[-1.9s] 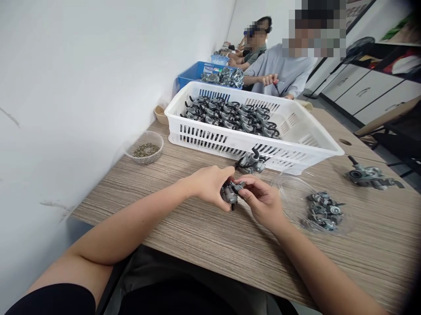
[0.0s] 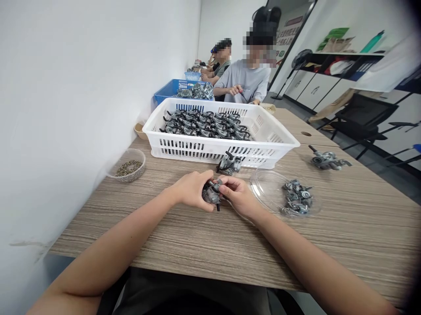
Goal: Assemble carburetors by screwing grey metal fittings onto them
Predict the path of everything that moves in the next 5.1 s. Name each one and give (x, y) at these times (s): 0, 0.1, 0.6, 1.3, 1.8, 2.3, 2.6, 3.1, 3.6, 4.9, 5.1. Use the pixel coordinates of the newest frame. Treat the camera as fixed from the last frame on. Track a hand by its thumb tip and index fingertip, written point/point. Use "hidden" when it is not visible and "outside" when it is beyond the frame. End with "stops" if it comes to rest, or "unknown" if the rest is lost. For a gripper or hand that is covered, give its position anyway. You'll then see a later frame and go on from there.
right hand: (218, 187)/(217, 188) (218, 187)/(217, 188) (221, 191)/(216, 185) (220, 197)/(216, 185) (223, 197)/(218, 191) (222, 189)/(218, 185) stops

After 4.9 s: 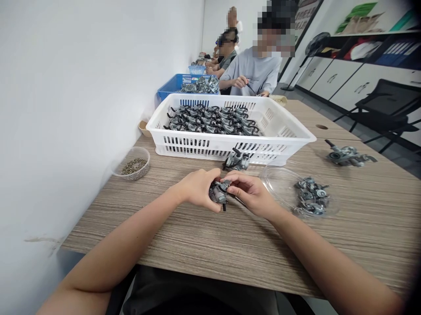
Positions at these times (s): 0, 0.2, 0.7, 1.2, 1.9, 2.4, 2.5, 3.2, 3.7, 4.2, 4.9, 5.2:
red-handled screwdriver: (237, 199) (237, 199) (237, 199) (237, 199) (237, 199) (237, 199) (237, 199) (223, 184) (284, 164) (258, 158) (249, 156) (246, 154)
small grey metal fitting: (224, 186) (224, 187) (225, 189) (222, 194) (220, 192) (221, 193) (221, 193) (218, 194) stops
right hand: (227, 188)/(221, 183) (227, 188)/(222, 184) (227, 193)/(222, 181) (227, 196)/(222, 187) (225, 196)/(220, 188) (237, 186)/(232, 174) (231, 183)/(230, 172) (226, 190)/(220, 172) (292, 150)/(284, 138) (272, 148)/(262, 133) (258, 148)/(251, 136) (251, 146)/(250, 137)

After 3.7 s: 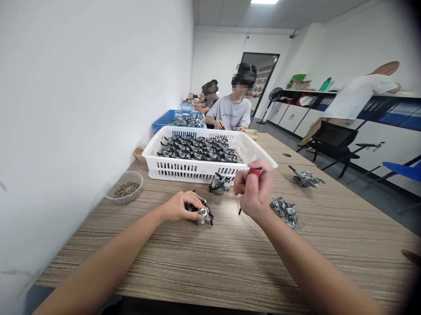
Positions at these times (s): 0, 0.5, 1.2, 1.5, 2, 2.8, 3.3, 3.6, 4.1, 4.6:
red-handled screwdriver: (249, 186) (229, 182) (225, 180) (223, 179) (220, 185) (215, 189) (218, 193) (216, 194) (219, 191) (220, 190)
right hand: (251, 175)/(246, 167) (236, 174)/(230, 164) (229, 174)/(224, 165) (225, 173)/(223, 166) (224, 181)/(222, 173) (218, 192)/(207, 185) (223, 191)/(208, 185) (222, 196)/(207, 192) (221, 192)/(217, 190) (218, 190)/(217, 187)

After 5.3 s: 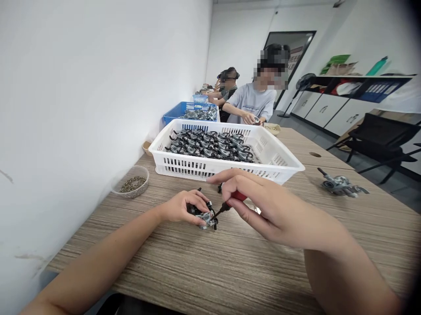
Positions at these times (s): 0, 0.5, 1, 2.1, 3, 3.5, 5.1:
red-handled screwdriver: (232, 200) (232, 202) (234, 204) (232, 204) (234, 202) (230, 203) (233, 211)
right hand: (231, 198)/(225, 202) (234, 204)/(227, 204) (234, 209)/(233, 209) (230, 206)/(230, 205) (234, 210)/(227, 203) (232, 207)/(220, 200) (237, 210)/(239, 217)

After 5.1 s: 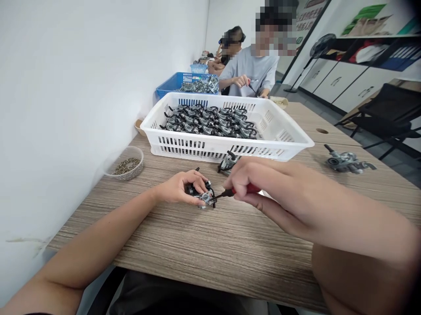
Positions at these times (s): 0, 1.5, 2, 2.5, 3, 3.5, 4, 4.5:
red-handled screwdriver: (236, 191) (239, 184) (240, 182) (236, 183) (239, 184) (235, 182) (239, 186) (237, 190)
right hand: (240, 190)/(242, 197) (228, 180)/(240, 183) (231, 178)/(244, 183) (228, 178)/(240, 181) (237, 186)/(236, 184) (236, 182)/(238, 184) (236, 182)/(237, 186) (237, 189)/(237, 195)

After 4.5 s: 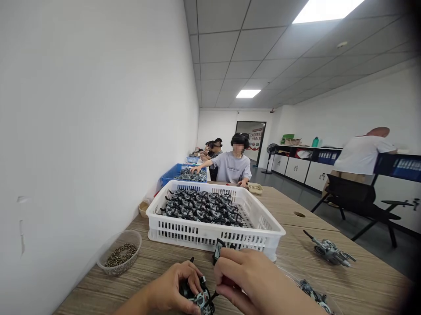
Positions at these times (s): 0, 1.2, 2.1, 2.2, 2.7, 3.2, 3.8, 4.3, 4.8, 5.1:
red-handled screwdriver: (224, 285) (218, 287) (215, 287) (213, 291) (221, 275) (223, 277) (222, 271) (232, 258) (219, 258) (219, 257)
left hand: outside/(191, 298) outside/(190, 297) outside/(191, 297) outside/(191, 297) outside/(196, 297) (200, 314)/(197, 293) (203, 313)/(199, 292) (205, 312)/(199, 293) stops
right hand: (224, 285)/(224, 290) (222, 271)/(221, 274) (217, 271)/(218, 279) (214, 274)/(215, 284) (223, 274)/(222, 280) (220, 274)/(225, 273) (218, 260)/(227, 267) (227, 245)/(230, 242) (218, 246)/(221, 246) (217, 245)/(221, 246)

